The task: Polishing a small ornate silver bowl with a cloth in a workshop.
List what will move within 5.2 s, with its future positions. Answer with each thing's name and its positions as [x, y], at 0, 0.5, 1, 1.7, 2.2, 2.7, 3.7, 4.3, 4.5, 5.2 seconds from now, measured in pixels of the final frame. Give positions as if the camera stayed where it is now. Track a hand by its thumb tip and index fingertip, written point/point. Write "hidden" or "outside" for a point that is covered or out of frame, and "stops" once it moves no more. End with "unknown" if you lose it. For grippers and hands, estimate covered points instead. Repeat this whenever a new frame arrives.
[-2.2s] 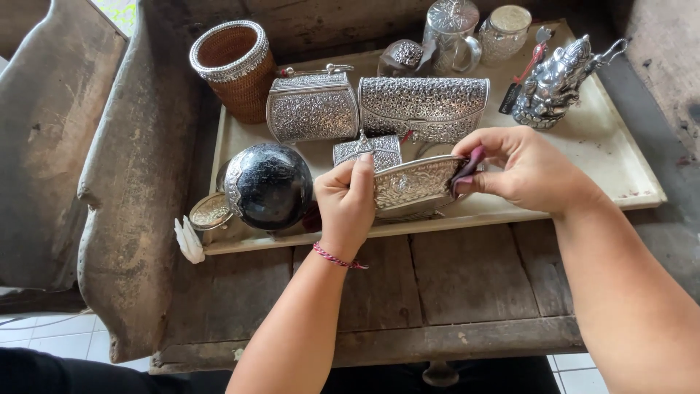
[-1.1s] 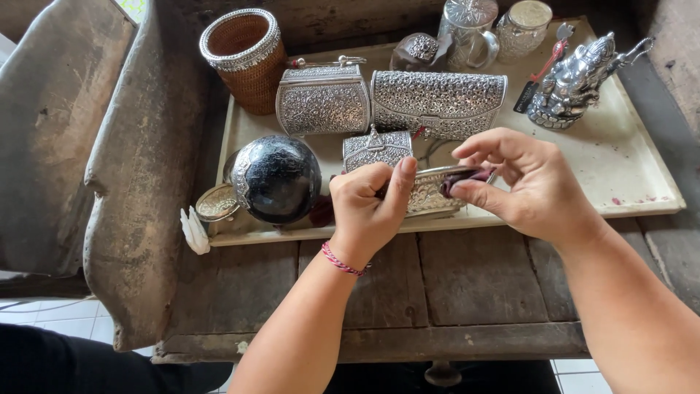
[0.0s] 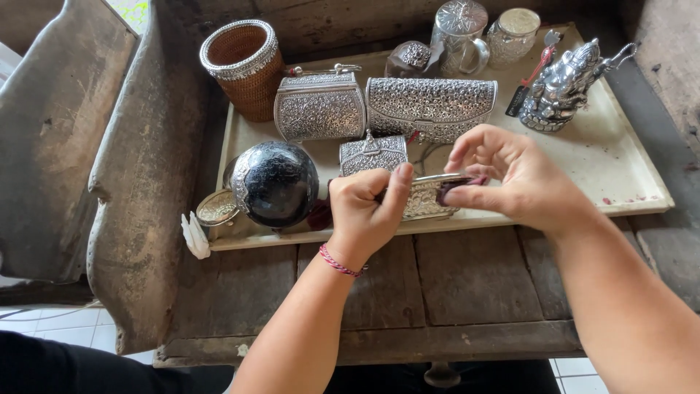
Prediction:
small maroon polishing cloth: [455, 189] [449, 197] [450, 192] [448, 187] [444, 188] [448, 185] [470, 184] [458, 195] [454, 196] [470, 188]
left hand: [406, 168]/[377, 210] [415, 173]/[380, 211] [410, 170]/[377, 209] [399, 163]/[370, 206] [388, 160]/[362, 202] [384, 153]/[372, 202] [411, 167]/[380, 208] [421, 178]/[386, 215] [423, 179]/[387, 216] [422, 177]/[394, 210]
right hand: [448, 201]/[453, 166] [441, 209]/[441, 165] [441, 202]/[442, 161] [445, 199]/[452, 183] [439, 200]/[454, 192] [440, 200]/[452, 188] [456, 202]/[462, 188] [442, 210]/[465, 202] [439, 213]/[465, 205] [450, 211]/[454, 196]

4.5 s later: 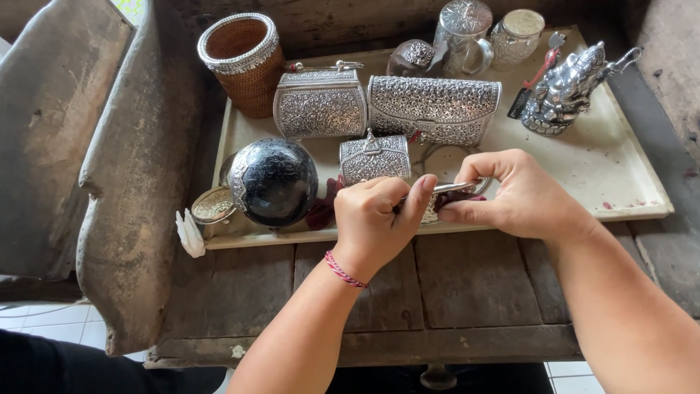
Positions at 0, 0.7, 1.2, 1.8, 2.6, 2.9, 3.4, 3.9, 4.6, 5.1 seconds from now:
small ornate silver bowl: [434, 202] [437, 205] [437, 204] [424, 195] [424, 201] [440, 198] [440, 201] [429, 199] [425, 187] [421, 184]
small maroon polishing cloth: [456, 198] [473, 190] [473, 193] [463, 192] [457, 193] [459, 198] [461, 199] [452, 198] [466, 182] [477, 174]
left hand: [426, 180]/[389, 218] [425, 179]/[396, 212] [425, 178]/[394, 213] [443, 192]/[382, 212] [424, 176]/[375, 210] [437, 181]/[395, 213] [436, 182]/[394, 214] [418, 172]/[384, 208] [401, 157]/[377, 205] [382, 147]/[377, 200]
right hand: [441, 215]/[467, 207] [452, 213]/[456, 198] [449, 220]/[455, 206] [445, 213]/[448, 201] [437, 215]/[457, 200] [434, 227]/[454, 209] [432, 226]/[455, 215] [427, 226]/[443, 213] [435, 216]/[438, 175] [449, 202]/[451, 179]

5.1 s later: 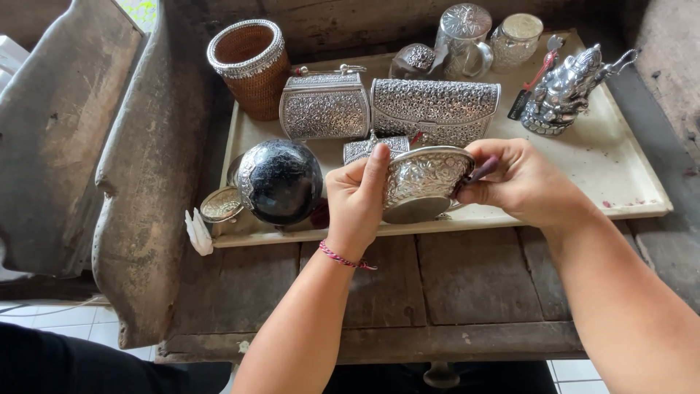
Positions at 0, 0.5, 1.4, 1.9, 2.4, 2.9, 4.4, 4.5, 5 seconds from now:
small ornate silver bowl: [423, 183] [432, 195] [434, 204] [433, 203] [428, 204] [424, 196] [427, 202] [422, 205] [424, 207]
small maroon polishing cloth: [478, 173] [473, 184] [463, 196] [462, 195] [451, 203] [435, 201] [453, 201] [431, 204] [436, 210]
left hand: [385, 146]/[381, 198] [419, 179]/[413, 195] [403, 176]/[381, 214] [402, 174]/[375, 209] [394, 173]/[380, 214] [379, 171]/[375, 211] [381, 168]/[361, 203] [389, 172]/[368, 208] [388, 173]/[367, 208]
right hand: [450, 200]/[453, 178] [454, 211]/[448, 182] [467, 204]/[453, 181] [467, 200]/[459, 184] [453, 208]/[453, 202] [435, 211]/[441, 205] [460, 209]/[451, 176] [441, 213]/[433, 170] [442, 220]/[433, 165]

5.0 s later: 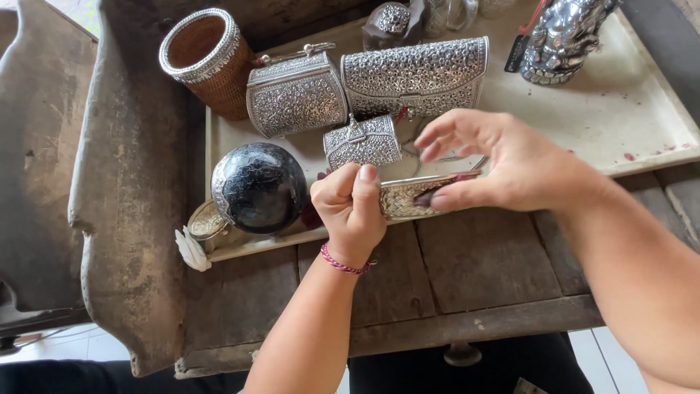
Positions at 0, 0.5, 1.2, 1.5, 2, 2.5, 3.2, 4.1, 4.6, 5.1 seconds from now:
small ornate silver bowl: [412, 198] [417, 196] [412, 196] [414, 201] [413, 200] [409, 182] [418, 185] [428, 176] stops
small maroon polishing cloth: [428, 197] [422, 203] [430, 196] [418, 191] [428, 193] [447, 179] [429, 171] [417, 188] [409, 199] [421, 186]
left hand: [366, 167]/[351, 207] [369, 167]/[354, 208] [370, 168]/[351, 207] [378, 172]/[357, 209] [370, 171]/[353, 209] [347, 155]/[351, 189] [389, 153]/[374, 207] [393, 159]/[371, 204] [382, 151]/[363, 200] [389, 156]/[366, 205]
right hand: [436, 207]/[419, 147] [427, 215]/[412, 155] [444, 203]/[425, 146] [431, 200]/[418, 148] [436, 205]/[421, 151] [449, 188]/[448, 176] [429, 178]/[433, 150] [423, 200]/[413, 120] [421, 204]/[416, 123] [432, 194]/[424, 122]

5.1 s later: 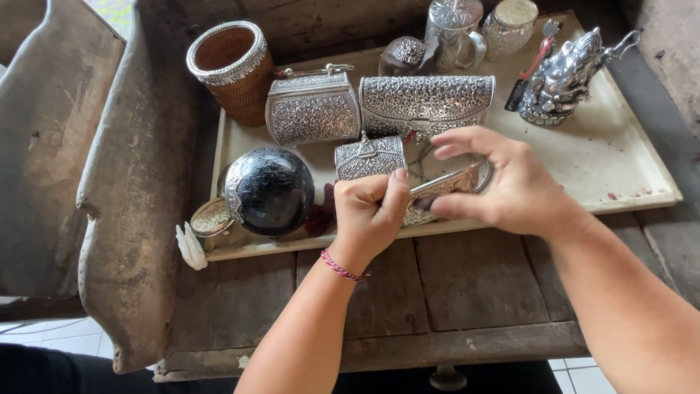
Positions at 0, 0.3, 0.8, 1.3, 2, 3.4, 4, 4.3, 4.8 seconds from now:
small ornate silver bowl: [432, 193] [442, 195] [439, 197] [426, 201] [423, 204] [432, 210] [426, 205] [427, 207] [417, 196]
small maroon polishing cloth: [427, 202] [428, 214] [431, 211] [443, 182] [435, 198] [443, 196] [446, 193] [438, 195] [446, 187]
left hand: [400, 171]/[374, 215] [412, 182]/[384, 220] [405, 180]/[376, 219] [388, 170]/[370, 216] [392, 173]/[370, 215] [414, 189]/[386, 217] [404, 180]/[378, 218] [406, 177]/[382, 221] [382, 167]/[377, 214]
right hand: [436, 211]/[434, 144] [431, 228]/[429, 133] [438, 222]/[431, 157] [445, 185]/[445, 170] [439, 204]/[429, 170] [452, 207]/[445, 188] [455, 203]/[443, 174] [443, 206]/[436, 167] [446, 201]/[440, 145]

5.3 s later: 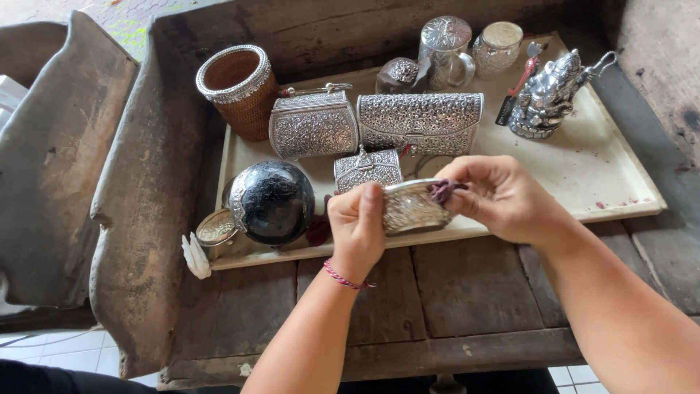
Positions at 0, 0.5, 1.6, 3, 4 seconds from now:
small ornate silver bowl: [412, 207] [427, 226] [408, 215] [422, 219] [420, 215]
small maroon polishing cloth: [443, 192] [425, 221] [417, 212] [434, 215] [456, 198]
left hand: [370, 183]/[376, 224] [403, 198]/[387, 234] [366, 190]/[366, 224] [396, 193]/[370, 232] [376, 189]/[367, 229]
right hand: [437, 204]/[428, 191] [421, 234]/[423, 225] [421, 228]/[411, 186] [437, 230]/[429, 189] [455, 213]/[440, 158]

